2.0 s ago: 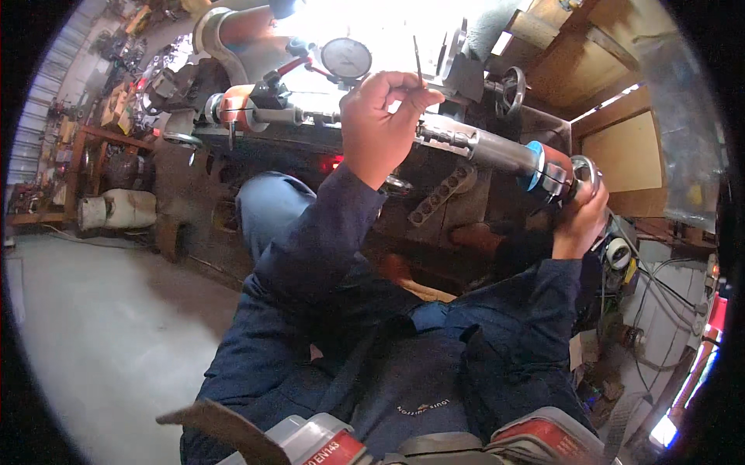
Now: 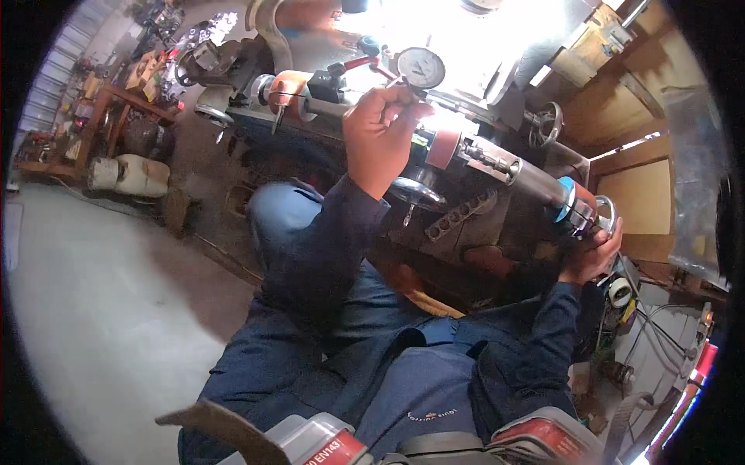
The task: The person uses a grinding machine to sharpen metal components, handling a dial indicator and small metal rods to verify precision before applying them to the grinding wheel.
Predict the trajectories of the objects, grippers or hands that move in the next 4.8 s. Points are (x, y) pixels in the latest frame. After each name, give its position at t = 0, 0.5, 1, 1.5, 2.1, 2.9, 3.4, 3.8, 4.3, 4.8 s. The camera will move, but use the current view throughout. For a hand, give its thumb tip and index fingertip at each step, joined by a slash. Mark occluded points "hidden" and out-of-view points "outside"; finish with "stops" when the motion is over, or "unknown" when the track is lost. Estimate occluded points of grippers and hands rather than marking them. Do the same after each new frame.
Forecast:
thin metal rod (hex key): (406, 88) (416, 100) (419, 100) (365, 93) (409, 97) (412, 103) (423, 97) (420, 88) (401, 83) (376, 61)
left hand: (426, 105)/(414, 100) (426, 122)/(429, 118) (424, 119)/(421, 114) (404, 99)/(393, 96) (424, 113)/(412, 104) (419, 117)/(420, 114) (426, 118)/(425, 98) (425, 99)/(427, 93) (382, 90)/(388, 87) (348, 68)/(355, 54)
right hand: (607, 230)/(620, 219) (605, 230)/(619, 219) (639, 198)/(652, 191) (597, 180)/(615, 186) (592, 240)/(595, 243) (592, 239)/(597, 238) (617, 186)/(626, 179) (616, 187)/(619, 180) (602, 214)/(601, 203) (597, 249)/(597, 247)

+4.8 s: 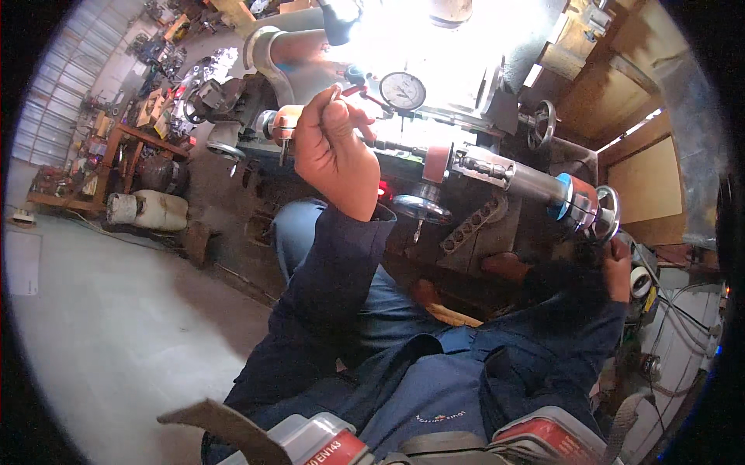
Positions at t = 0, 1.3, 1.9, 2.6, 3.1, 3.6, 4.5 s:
thin metal rod (hex key): (353, 93) (412, 100) (411, 110) (337, 80) (360, 85) (373, 87) (433, 115)
left hand: (328, 104)/(334, 89) (412, 104)/(406, 106) (413, 111)/(420, 112) (330, 86)/(342, 80) (353, 87)/(364, 90) (376, 91)/(380, 104) (429, 119)/(433, 121)
right hand: (607, 240)/(607, 237) (600, 228)/(603, 221) (611, 241)/(611, 233) (623, 196)/(612, 193) (615, 194)/(608, 198) (608, 218)/(606, 217) (607, 222)/(604, 217)

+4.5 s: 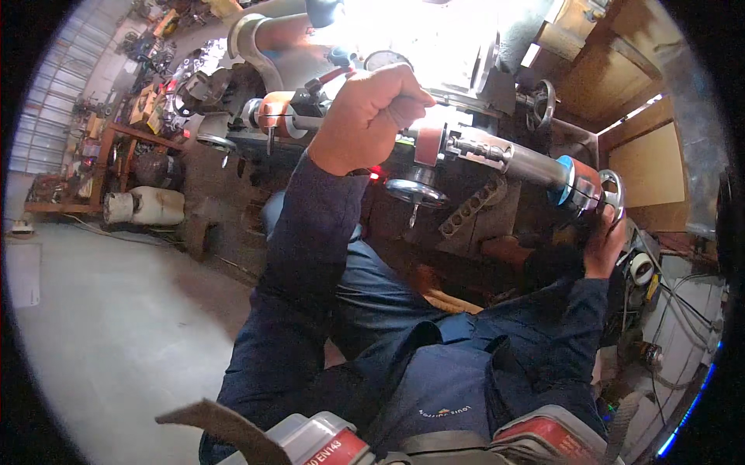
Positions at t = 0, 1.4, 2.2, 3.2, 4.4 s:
thin metal rod (hex key): (426, 94) (286, 78) (293, 81) (390, 126) (396, 108)
left hand: (421, 98)/(426, 100) (280, 88)/(293, 79) (287, 88)/(309, 87) (398, 126)/(393, 121) (404, 130)/(401, 129)
right hand: (612, 209)/(609, 203) (620, 185)/(614, 181) (632, 199)/(624, 199) (598, 220)/(602, 215) (600, 218)/(601, 215)

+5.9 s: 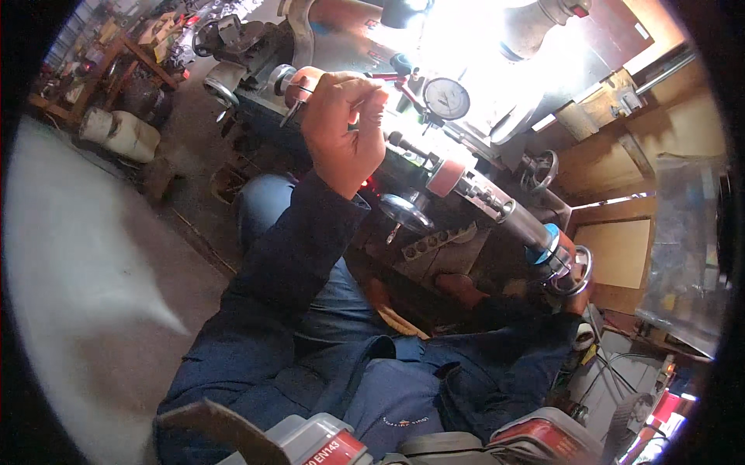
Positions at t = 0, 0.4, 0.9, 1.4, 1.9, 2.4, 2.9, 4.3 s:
thin metal rod (hex key): (382, 85) (375, 83) (381, 85) (380, 86) (379, 86) (386, 86) (380, 87) (509, 148)
left hand: (381, 93)/(376, 89) (375, 90)/(372, 85) (379, 91)/(376, 87) (380, 91)/(375, 92) (381, 90)/(375, 90) (385, 91)/(379, 94) (380, 92)/(376, 95) (427, 153)/(422, 171)
right hand: (576, 262)/(574, 258) (576, 295)/(574, 291) (598, 261)/(590, 259) (574, 260)/(571, 256) (568, 291)/(567, 285) (602, 265)/(592, 266) (576, 258)/(571, 255) (531, 126)/(538, 102)

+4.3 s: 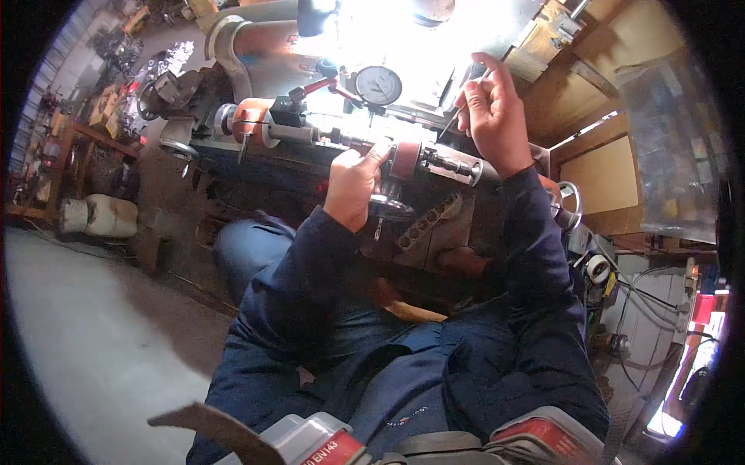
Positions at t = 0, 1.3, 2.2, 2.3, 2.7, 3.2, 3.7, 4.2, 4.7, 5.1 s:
thin metal rod (hex key): (459, 112) (450, 119) (470, 121) (466, 121) (453, 123) (447, 125) (448, 124) (600, 166) (567, 154) (535, 145)
left hand: (382, 142)/(383, 161) (380, 152)/(380, 148) (358, 148)/(373, 161) (356, 149)/(371, 162) (368, 157)/(368, 157) (375, 154)/(371, 151) (373, 154)/(368, 152) (379, 148)/(385, 168) (368, 145)/(372, 153) (372, 145)/(372, 154)
right hand: (473, 83)/(473, 58) (455, 79)/(457, 89) (509, 86)/(501, 70) (497, 86)/(490, 69) (473, 92)/(464, 81) (461, 87)/(441, 91) (453, 81)/(450, 98) (595, 164)/(594, 152) (567, 204)/(563, 191) (559, 230)/(557, 221)

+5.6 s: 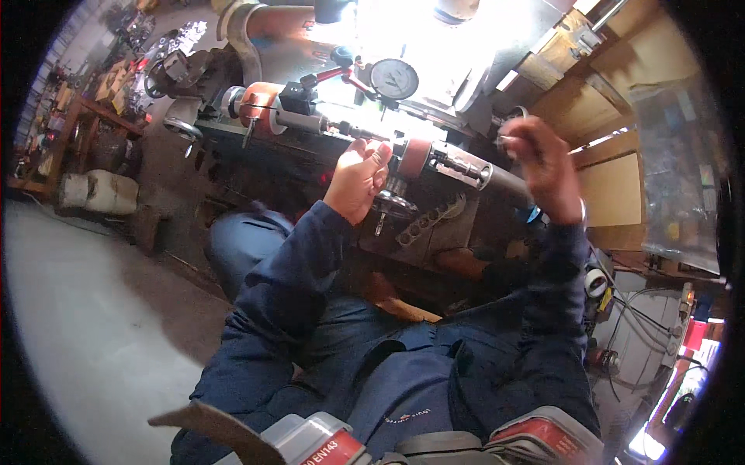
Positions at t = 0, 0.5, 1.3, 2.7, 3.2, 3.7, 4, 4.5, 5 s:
thin metal rod (hex key): (503, 141) (462, 137) (459, 140) hidden hidden hidden hidden hidden hidden
left hand: (386, 143)/(383, 148) (389, 146)/(383, 148) (391, 145)/(385, 147) (388, 136)/(391, 158) (366, 153)/(381, 162) (368, 156)/(378, 158) (370, 158)/(377, 158) (374, 155)/(379, 158) (387, 149)/(381, 143)
right hand: (516, 140)/(513, 136) (459, 136)/(459, 136) (454, 133)/(456, 137) (591, 230)/(590, 224) (591, 206)/(582, 205) (577, 246)/(573, 245) (596, 228)/(586, 228) (586, 202)/(576, 203) (574, 214)/(568, 213)

